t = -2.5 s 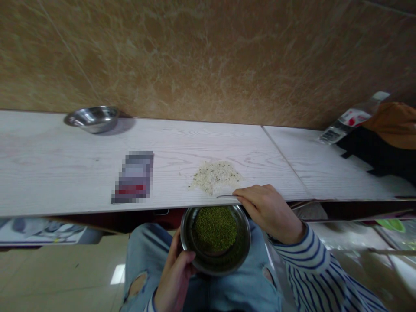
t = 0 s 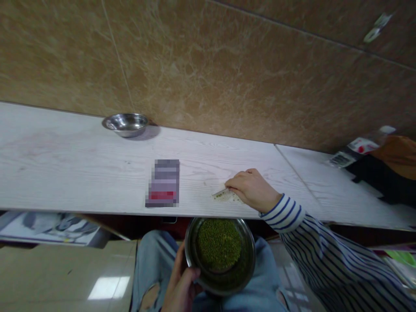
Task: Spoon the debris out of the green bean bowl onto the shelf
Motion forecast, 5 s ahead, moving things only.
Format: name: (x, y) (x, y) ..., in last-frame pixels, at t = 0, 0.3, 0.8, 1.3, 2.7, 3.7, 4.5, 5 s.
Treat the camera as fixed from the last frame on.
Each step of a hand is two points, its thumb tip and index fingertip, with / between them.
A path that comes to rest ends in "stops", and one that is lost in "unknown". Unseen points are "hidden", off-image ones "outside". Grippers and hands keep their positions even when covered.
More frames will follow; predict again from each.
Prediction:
clear plastic spoon: (224, 190) (226, 197) (233, 195) (215, 203) (234, 189) (231, 179) (237, 194) (236, 206)
right hand: (229, 187)/(225, 189) (233, 195)/(228, 197) (239, 199)/(234, 195) (219, 210)/(214, 203) (242, 196)/(236, 190) (240, 178)/(234, 179) (249, 194)/(238, 195) (247, 211)/(238, 207)

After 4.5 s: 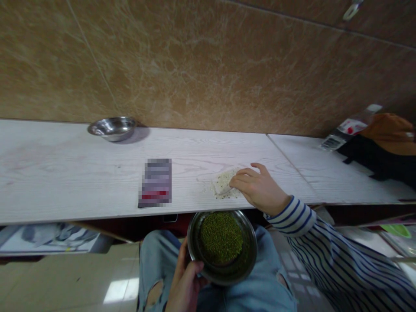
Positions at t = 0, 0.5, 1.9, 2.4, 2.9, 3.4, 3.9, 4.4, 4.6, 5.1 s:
clear plastic spoon: (228, 186) (228, 197) (235, 186) (235, 189) (235, 199) (233, 201) (228, 202) (228, 195) stops
left hand: (200, 258)/(189, 234) (202, 259)/(191, 234) (201, 258)/(191, 234) (205, 257)/(196, 233) (207, 257)/(199, 235) (206, 257)/(196, 232) (204, 256)/(193, 232) stops
right hand: (240, 184)/(230, 187) (238, 201)/(230, 198) (243, 191)/(237, 186) (244, 197)/(237, 190) (246, 206)/(238, 199) (244, 208)/(236, 201) (237, 208)/(229, 201) (238, 203)/(232, 196) (239, 203)/(232, 197) (236, 201)/(230, 195)

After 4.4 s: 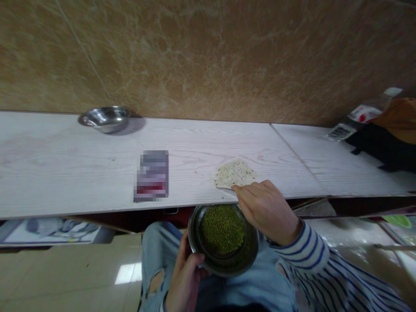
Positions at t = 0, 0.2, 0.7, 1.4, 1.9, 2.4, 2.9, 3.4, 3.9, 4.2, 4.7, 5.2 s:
clear plastic spoon: (229, 189) (228, 189) (226, 188) (225, 188) (224, 184) (227, 186) (225, 193) (227, 192) (226, 184) (225, 183) (222, 190) (218, 205)
right hand: (239, 197)/(232, 190) (240, 197)/(233, 191) (237, 195)/(230, 189) (234, 196)/(228, 189) (234, 191)/(227, 184) (239, 191)/(231, 187) (237, 197)/(228, 194) (237, 202)/(229, 196) (235, 191)/(228, 184) (234, 190)/(227, 183) (231, 194)/(224, 188) (230, 212)/(219, 207)

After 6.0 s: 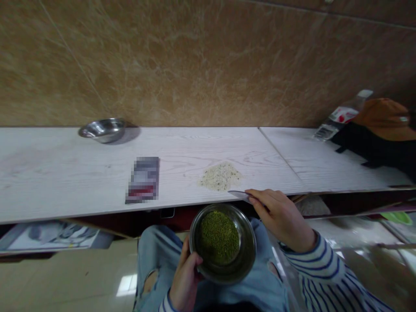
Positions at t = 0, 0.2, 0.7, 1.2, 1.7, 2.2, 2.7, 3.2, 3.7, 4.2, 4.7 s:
clear plastic spoon: (242, 194) (248, 189) (237, 182) (233, 157) (227, 160) (223, 169) (225, 175) (230, 178) (224, 187) (224, 177) (227, 176)
left hand: (200, 256)/(195, 232) (204, 253)/(198, 231) (205, 246)/(195, 227) (206, 243)/(197, 226) (205, 245)/(196, 227) (202, 247)/(194, 227) stops
right hand: (252, 200)/(245, 193) (259, 195)/(252, 189) (246, 185)/(238, 179) (240, 159)/(235, 156) (233, 162)/(228, 159) (231, 170)/(224, 168) (234, 175)/(227, 173) (238, 179)/(231, 176) (231, 188)/(224, 186) (232, 177)/(225, 175) (236, 177)/(228, 174)

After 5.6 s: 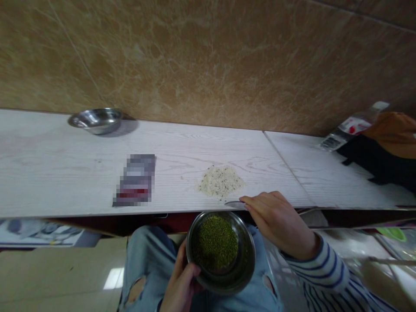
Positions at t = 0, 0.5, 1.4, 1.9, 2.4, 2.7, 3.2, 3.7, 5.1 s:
clear plastic spoon: (238, 203) (242, 199) (240, 196) (234, 199) (231, 204) (228, 208) (231, 193) (227, 185) (233, 202)
right hand: (248, 206)/(239, 201) (253, 203)/(243, 196) (249, 202)/(240, 194) (243, 203)/(235, 195) (242, 207)/(233, 201) (240, 211)/(230, 205) (242, 198)/(233, 191) (237, 189)/(229, 184) (246, 205)/(235, 200)

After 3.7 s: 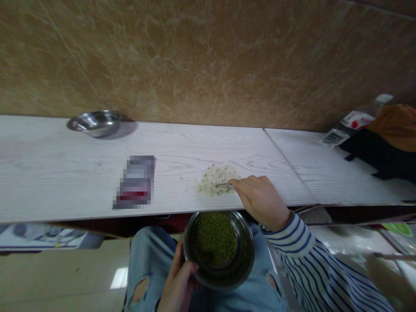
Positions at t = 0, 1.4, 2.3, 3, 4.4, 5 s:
steel bowl of green mung beans: (219, 248) (220, 247) (219, 247) (219, 247) (200, 250) (202, 253)
clear plastic spoon: (227, 185) (233, 201) (230, 196) (227, 203) (227, 190) (238, 193)
left hand: (197, 259)/(186, 233) (197, 260)/(189, 233) (196, 260)/(187, 233) (196, 260)/(187, 232) (182, 269)/(173, 238) (181, 282)/(178, 243)
right hand: (237, 188)/(229, 183) (246, 204)/(235, 199) (241, 198)/(232, 193) (240, 205)/(230, 199) (239, 195)/(231, 189) (249, 201)/(241, 191)

